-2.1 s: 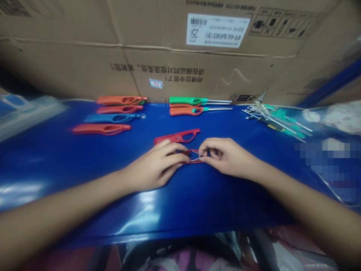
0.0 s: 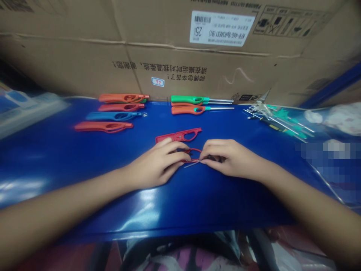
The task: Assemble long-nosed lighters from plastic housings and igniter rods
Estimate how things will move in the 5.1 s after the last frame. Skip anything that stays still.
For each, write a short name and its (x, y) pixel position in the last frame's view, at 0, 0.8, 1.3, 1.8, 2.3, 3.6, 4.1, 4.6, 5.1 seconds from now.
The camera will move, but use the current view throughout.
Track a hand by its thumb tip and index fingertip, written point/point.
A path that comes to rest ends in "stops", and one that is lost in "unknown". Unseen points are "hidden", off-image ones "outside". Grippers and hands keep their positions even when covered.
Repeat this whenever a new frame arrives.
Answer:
left hand: (182, 163)/(192, 162) (182, 164)/(190, 163) (182, 165)/(192, 162) (182, 166)/(193, 161) (181, 168)/(192, 161) (178, 163)/(191, 153) (177, 163)/(190, 156) stops
right hand: (204, 161)/(201, 163) (204, 162)/(202, 164) (204, 161)/(202, 163) (206, 162)/(204, 162) (213, 158)/(207, 160) (279, 117)/(281, 110) (276, 120)/(273, 113) (270, 112)/(274, 108) (273, 118)/(272, 113)

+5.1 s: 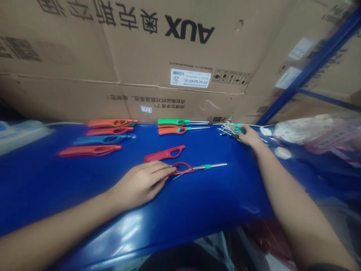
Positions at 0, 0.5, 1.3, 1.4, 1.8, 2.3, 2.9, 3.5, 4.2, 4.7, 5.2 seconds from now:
small green plastic trigger: hidden hidden (199, 152) (198, 150) (194, 152) (180, 168) (179, 171) (178, 171) (178, 172) (180, 172) (182, 173)
right hand: (239, 134)/(238, 130) (235, 127)/(234, 123) (196, 148)/(199, 150) (197, 148)/(199, 149) (195, 153)/(199, 155) (187, 169)/(186, 170) (185, 172)/(186, 175) (186, 173)/(185, 177) (188, 175)/(187, 178) (187, 178)/(183, 178) (188, 169)/(189, 169)

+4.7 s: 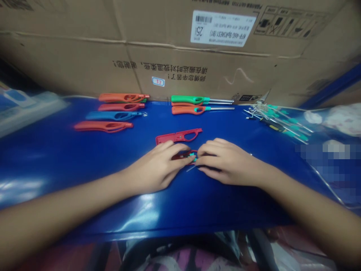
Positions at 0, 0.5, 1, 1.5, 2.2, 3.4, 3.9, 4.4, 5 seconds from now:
clear lighter fuel tank: hidden hidden hidden hidden hidden hidden hidden (267, 101) (175, 136)
left hand: (183, 166)/(196, 160) (181, 166)/(197, 158) (182, 167)/(195, 160) (183, 167)/(194, 163) (183, 166)/(193, 159) (179, 166)/(189, 158) (179, 166)/(189, 157) (180, 167)/(189, 158) (189, 139)/(196, 141)
right hand: (203, 166)/(198, 165) (204, 156)/(205, 156) (207, 159)/(206, 159) (209, 162)/(207, 162) (210, 166)/(205, 169) (251, 118)/(248, 108) (267, 112)/(263, 105) (261, 103)/(258, 103) (197, 167)/(178, 153)

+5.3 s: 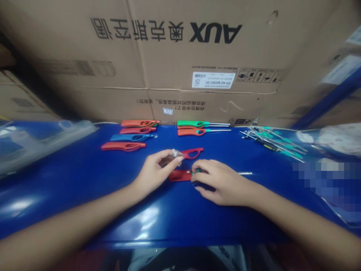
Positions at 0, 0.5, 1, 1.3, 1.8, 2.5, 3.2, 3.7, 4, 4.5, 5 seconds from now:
clear lighter fuel tank: (173, 156) (178, 167) (181, 173) stops
left hand: (183, 160)/(183, 158) (184, 169)/(186, 166) (186, 177)/(191, 172) (187, 178)/(189, 173) (187, 178)/(190, 173) (188, 180)/(191, 174) (188, 181)/(194, 174) (187, 178)/(191, 172) stops
right hand: (198, 185)/(194, 183) (197, 179)/(199, 179) (197, 174)/(198, 176) (197, 174)/(197, 177) (196, 174)/(196, 177) (196, 174)/(194, 178) (196, 174)/(193, 178) (197, 170)/(197, 174) stops

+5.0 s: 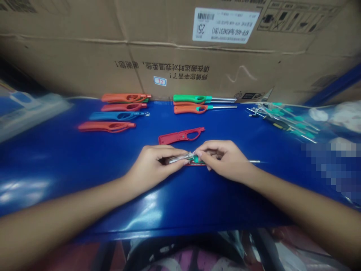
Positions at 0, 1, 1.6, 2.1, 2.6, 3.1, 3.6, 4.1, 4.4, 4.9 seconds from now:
clear lighter fuel tank: (179, 158) (179, 159) (180, 160) (180, 159) (178, 158) (175, 161) stops
left hand: (187, 161)/(189, 155) (188, 162)/(191, 156) (188, 165)/(193, 157) (187, 164)/(192, 157) (186, 163)/(192, 157) (181, 165)/(186, 160) (180, 163)/(185, 162) stops
right hand: (197, 154)/(194, 158) (196, 154)/(195, 158) (196, 155)/(197, 160) (197, 156)/(197, 160) (199, 159)/(196, 156) (199, 167)/(192, 157) (200, 167)/(192, 158) (200, 176)/(185, 163) stops

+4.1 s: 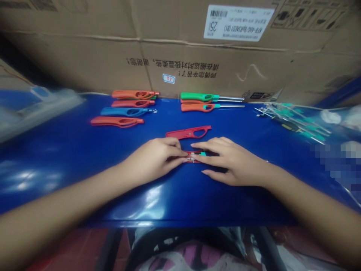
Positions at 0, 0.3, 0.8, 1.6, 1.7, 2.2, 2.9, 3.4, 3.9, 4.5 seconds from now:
left hand: (187, 160)/(190, 159) (185, 160)/(191, 158) (185, 158)/(189, 158) (185, 159)/(186, 159) (185, 159)/(186, 160) (185, 159)/(186, 160) (186, 163)/(191, 157) (189, 165)/(201, 162) stops
right hand: (206, 172)/(192, 159) (206, 171)/(192, 160) (207, 170)/(192, 160) (209, 171)/(193, 161) (208, 172)/(192, 161) (209, 172)/(194, 158) (214, 160)/(212, 161) (213, 163)/(211, 165) (211, 161)/(211, 162) (211, 159)/(212, 161)

